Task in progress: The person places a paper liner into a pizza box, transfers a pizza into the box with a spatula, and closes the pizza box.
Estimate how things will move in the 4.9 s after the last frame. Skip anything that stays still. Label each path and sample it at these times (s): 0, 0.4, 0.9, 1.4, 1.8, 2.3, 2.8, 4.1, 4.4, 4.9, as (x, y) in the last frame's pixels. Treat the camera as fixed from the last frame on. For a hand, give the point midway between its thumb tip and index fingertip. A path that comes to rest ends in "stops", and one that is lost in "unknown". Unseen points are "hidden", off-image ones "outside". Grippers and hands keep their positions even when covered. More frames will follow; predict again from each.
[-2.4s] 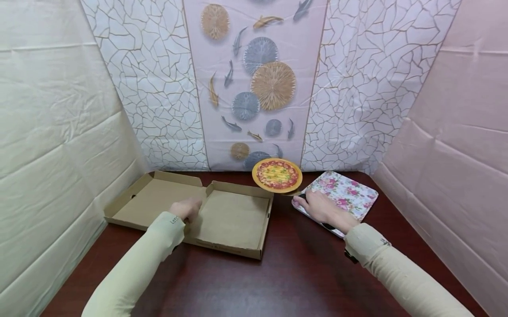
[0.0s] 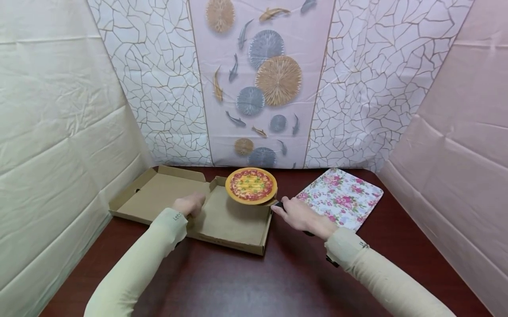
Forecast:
round pizza: (252, 186) (247, 189) (241, 194) (238, 197) (235, 201) (232, 205) stops
metal spatula with black handle: (278, 204) (274, 207) (269, 210) (266, 213) (262, 214) (259, 216) (257, 216) (258, 210) stops
right hand: (283, 208) (279, 210) (272, 215) (270, 219) (267, 220) (264, 223) (263, 223) (267, 214) (268, 214) (272, 214)

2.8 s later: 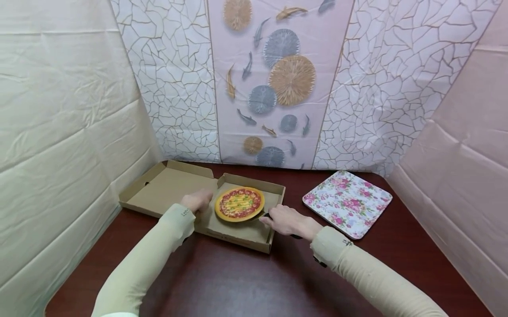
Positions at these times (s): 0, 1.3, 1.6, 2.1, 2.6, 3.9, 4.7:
metal spatula with black handle: (266, 215) (267, 208) (268, 208) (271, 209) (276, 209) (281, 212) (283, 214)
right hand: (271, 222) (276, 213) (277, 213) (281, 213) (287, 213) (295, 215) (296, 217)

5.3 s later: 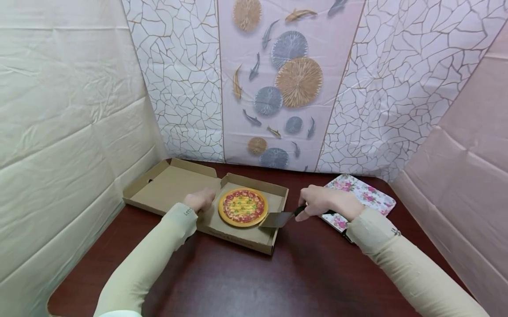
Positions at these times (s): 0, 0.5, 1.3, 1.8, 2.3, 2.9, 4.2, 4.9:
metal spatula with black handle: (291, 215) (293, 207) (310, 191) (321, 192) (331, 194) (341, 197) (356, 204) (360, 209)
right hand: (305, 218) (305, 211) (318, 200) (331, 202) (339, 204) (349, 206) (363, 213) (368, 219)

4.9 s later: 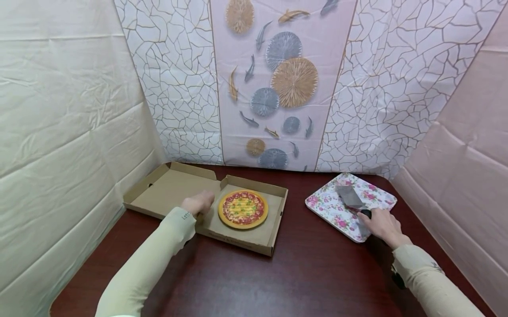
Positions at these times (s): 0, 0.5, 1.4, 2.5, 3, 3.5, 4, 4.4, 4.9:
cardboard pizza box: (214, 210) (214, 210) (214, 210) (214, 210) (214, 210) (211, 207) (212, 204) (213, 200) (213, 197)
left hand: (210, 209) (210, 210) (210, 208) (174, 196) (158, 202) (159, 202) (157, 194) (159, 189) (162, 186)
right hand: (367, 217) (367, 218) (367, 222) (365, 204) (361, 203) (358, 204) (356, 204) (353, 201) (349, 196)

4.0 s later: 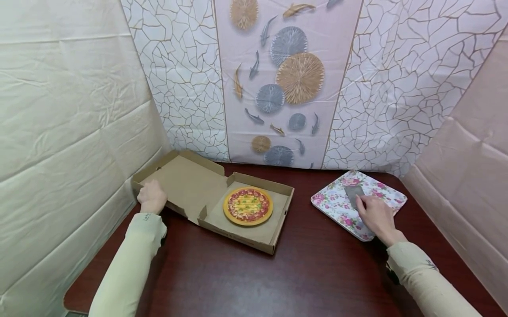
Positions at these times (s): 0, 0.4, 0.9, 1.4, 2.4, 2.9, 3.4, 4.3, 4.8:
cardboard pizza box: (216, 202) (216, 197) (216, 194) (215, 191) (216, 187) (223, 185) (230, 186) (246, 186) (248, 184)
left hand: (163, 191) (166, 186) (168, 183) (169, 178) (174, 176) (185, 170) (193, 166) (213, 159) (217, 158)
right hand: (362, 202) (359, 199) (356, 194) (347, 196) (300, 202) (300, 209) (299, 216) (297, 167) (286, 154)

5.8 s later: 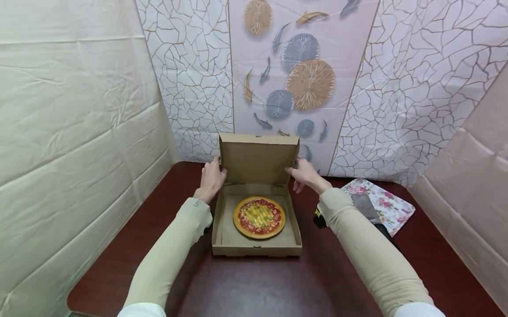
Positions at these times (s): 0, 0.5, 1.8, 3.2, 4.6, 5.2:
cardboard pizza box: (257, 192) (258, 193) (266, 188) (267, 189) (268, 197) (267, 201)
left hand: (228, 163) (229, 163) (240, 162) (240, 166) (240, 171) (237, 176)
right hand: (293, 163) (297, 172) (304, 168) (304, 171) (306, 185) (308, 186)

